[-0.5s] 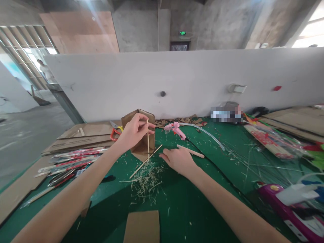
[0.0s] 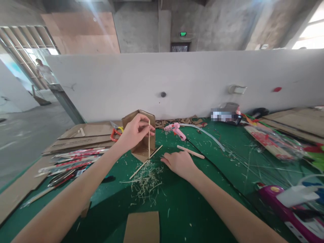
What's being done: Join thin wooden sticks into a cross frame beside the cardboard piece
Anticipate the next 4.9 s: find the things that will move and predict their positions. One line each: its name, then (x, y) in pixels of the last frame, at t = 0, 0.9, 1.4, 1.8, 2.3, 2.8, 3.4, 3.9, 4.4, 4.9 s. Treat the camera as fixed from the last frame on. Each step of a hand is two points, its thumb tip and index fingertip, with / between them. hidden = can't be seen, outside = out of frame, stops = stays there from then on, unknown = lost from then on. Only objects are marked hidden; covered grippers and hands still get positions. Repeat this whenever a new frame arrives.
craft knife with dark blade: (160, 157) (160, 158) (161, 151) (161, 157) (160, 153) (159, 150) (160, 152) stops
left hand: (151, 127)/(149, 123) (154, 129)/(151, 127) stops

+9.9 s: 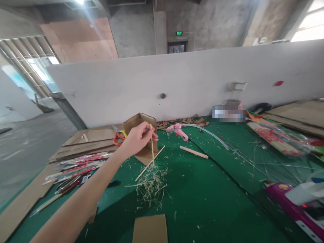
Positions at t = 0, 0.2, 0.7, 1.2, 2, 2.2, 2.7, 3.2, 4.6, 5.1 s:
craft knife with dark blade: hidden hidden hidden (162, 153) (161, 160) (163, 149) (161, 153) stops
left hand: (155, 131)/(154, 133) (154, 131)/(155, 132) (156, 130)/(154, 132) (155, 131)/(155, 131) (155, 130)/(157, 132) (155, 131)/(157, 133) (155, 131)/(157, 134) (154, 130)/(157, 127) (154, 130)/(154, 127) (154, 130)/(154, 127)

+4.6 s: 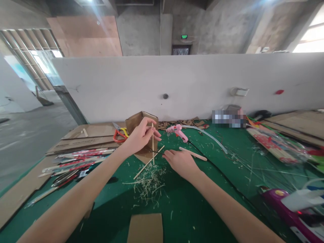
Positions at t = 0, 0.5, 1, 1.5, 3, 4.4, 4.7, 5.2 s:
craft knife with dark blade: (160, 154) (160, 155) (159, 158) (159, 161) (160, 153) (160, 161) (159, 161) (160, 156)

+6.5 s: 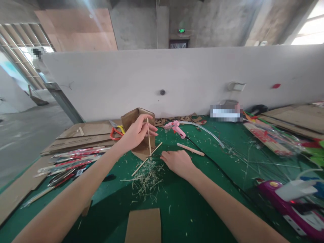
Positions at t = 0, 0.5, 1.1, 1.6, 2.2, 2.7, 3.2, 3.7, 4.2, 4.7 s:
craft knife with dark blade: (158, 157) (159, 148) (159, 146) (160, 155) (159, 147) (159, 156) (160, 151) (160, 149) (159, 155) (159, 157)
right hand: (162, 155)/(166, 156) (164, 150)/(167, 151) (165, 148)/(168, 149) (164, 153)/(168, 155) (164, 151)/(167, 152) (163, 154)/(167, 155) (165, 152)/(169, 153) (165, 151)/(169, 152) (164, 154)/(168, 156) (164, 154)/(168, 155)

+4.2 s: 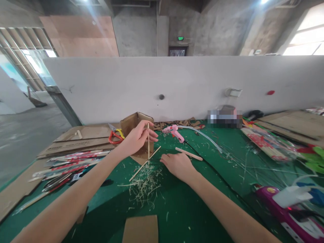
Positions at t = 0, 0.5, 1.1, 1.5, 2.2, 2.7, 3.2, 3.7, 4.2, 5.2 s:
craft knife with dark blade: (158, 160) (158, 162) (157, 157) (156, 152) (157, 153) (158, 156) (158, 155) (158, 163) (158, 159) (159, 154)

